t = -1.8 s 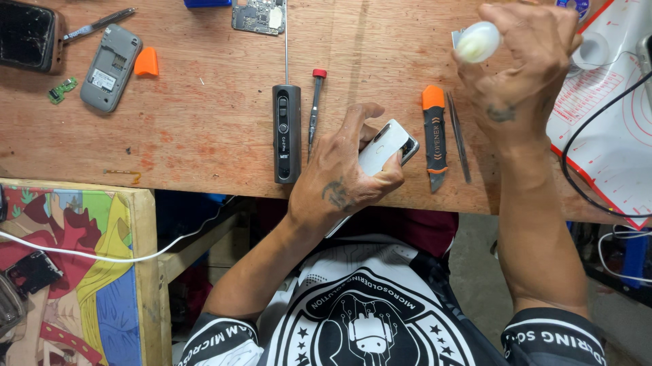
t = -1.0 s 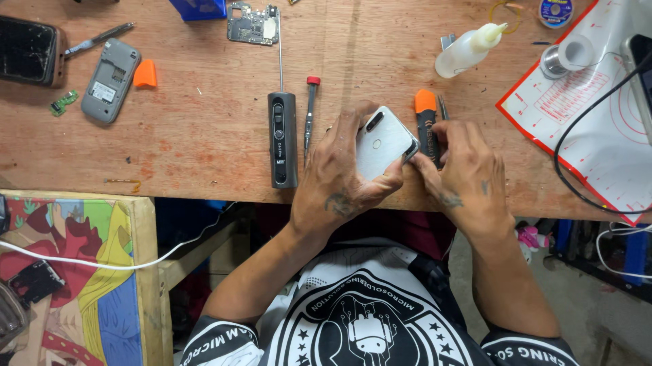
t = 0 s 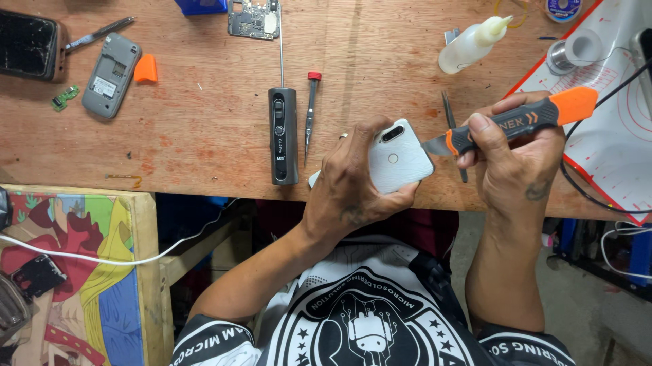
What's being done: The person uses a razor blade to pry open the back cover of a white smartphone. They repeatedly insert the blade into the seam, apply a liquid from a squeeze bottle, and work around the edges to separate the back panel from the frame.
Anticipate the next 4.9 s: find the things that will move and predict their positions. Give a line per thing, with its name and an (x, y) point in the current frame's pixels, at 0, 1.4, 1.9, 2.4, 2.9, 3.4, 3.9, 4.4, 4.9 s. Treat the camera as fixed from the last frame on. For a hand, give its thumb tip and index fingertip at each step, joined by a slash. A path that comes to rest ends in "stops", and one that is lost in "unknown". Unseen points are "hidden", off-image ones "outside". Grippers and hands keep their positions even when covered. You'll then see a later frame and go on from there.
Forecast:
orange and black opener blade tool: (511, 123) (477, 113) (479, 114) (479, 101) (477, 101) (480, 98) stops
left hand: (412, 183)/(388, 120) (411, 184)/(397, 122) (410, 182)/(395, 119) (413, 181)/(396, 115) (413, 180)/(397, 115) (414, 184)/(398, 117) (412, 185)/(397, 118) (413, 187)/(398, 121) (415, 193)/(404, 125)
right hand: (479, 118)/(502, 112) (440, 132)/(450, 115) (439, 123)/(451, 111) (442, 116)/(450, 100) (438, 113)/(448, 101) (441, 117)/(449, 97) (438, 111)/(448, 94) (439, 109)/(451, 96) (448, 113)/(454, 93)

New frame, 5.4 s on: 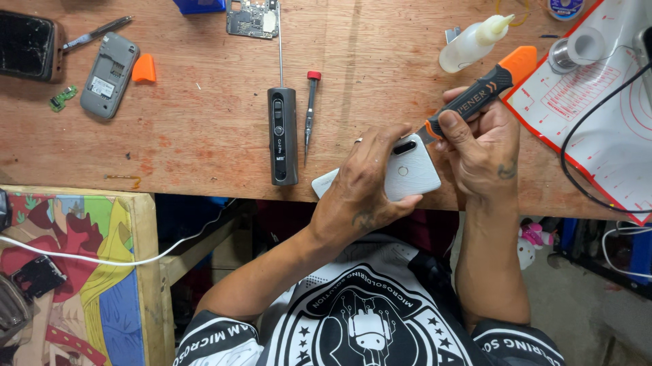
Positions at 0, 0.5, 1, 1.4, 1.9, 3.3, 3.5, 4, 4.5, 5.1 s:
white smartphone: (380, 175) (378, 173) (379, 174) (379, 174) (374, 167) (364, 134) (364, 131) (357, 122) (352, 116) (350, 115)
orange and black opener blade tool: (479, 96) (477, 95) (474, 97) (472, 98) (527, 115) (487, 168) (455, 161) (433, 166) (435, 168) (419, 157)
left hand: (418, 199)/(406, 126) (417, 194)/(405, 129) (418, 197)/(406, 132) (416, 195)/(406, 131) (414, 181)/(393, 117) (406, 125)/(360, 79) (406, 116)/(357, 76) (397, 96)/(340, 61) (389, 93)/(332, 57) (384, 94)/(324, 58)
right hand: (443, 115)/(451, 96) (437, 115)/(447, 101) (443, 120)/(447, 99) (443, 119)/(446, 97) (479, 122)/(494, 112) (447, 162)/(472, 150) (415, 162)/(438, 149) (395, 171)/(415, 156) (393, 173)/(413, 159) (395, 160)/(397, 157)

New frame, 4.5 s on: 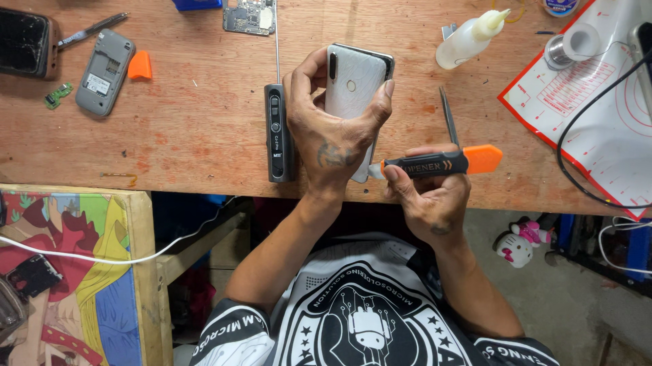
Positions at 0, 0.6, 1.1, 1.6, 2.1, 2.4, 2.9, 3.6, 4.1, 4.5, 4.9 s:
white smartphone: (351, 110) (350, 109) (345, 106) (345, 103) (335, 104) (336, 102) (329, 99) (327, 98) (333, 96) (340, 94) (352, 96)
orange and black opener blade tool: (434, 164) (418, 152) (427, 158) (432, 162) (426, 157) (430, 160) (426, 158) (428, 165) (438, 155) (448, 171) (457, 174)
left hand: (389, 87)/(332, 51) (384, 87)/(324, 51) (381, 86)/(318, 48) (383, 84)/(319, 48) (367, 76)/(305, 48) (365, 77)/(305, 51) (355, 71)/(297, 50) (351, 70)/(295, 50) (354, 71)/(298, 53) (360, 78)/(296, 55) (394, 125)/(313, 70)
right hand: (392, 168)/(412, 154) (394, 156)/(396, 152) (391, 164)/(401, 156) (392, 167)/(405, 157) (393, 161)/(391, 162) (392, 163)/(396, 163) (390, 159)/(387, 162) (389, 163)/(391, 165) (400, 155)/(396, 154) (396, 162)/(402, 146) (404, 159)/(414, 145)

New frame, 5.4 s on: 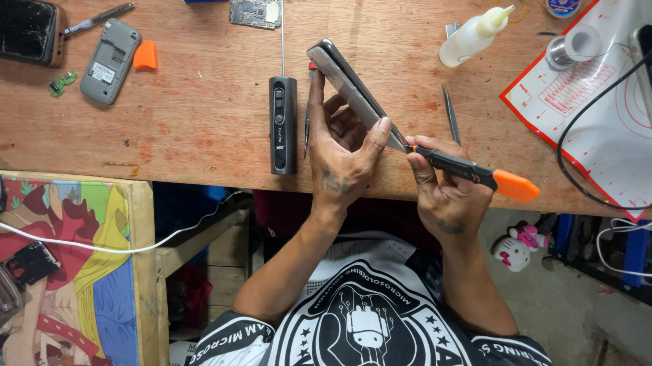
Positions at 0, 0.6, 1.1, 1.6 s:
orange and black opener blade tool: (466, 171) (471, 172) (480, 146) (474, 159)
right hand: (412, 156)/(421, 141) (416, 154)/(428, 139) (422, 143)/(426, 137) (415, 150)/(423, 141)

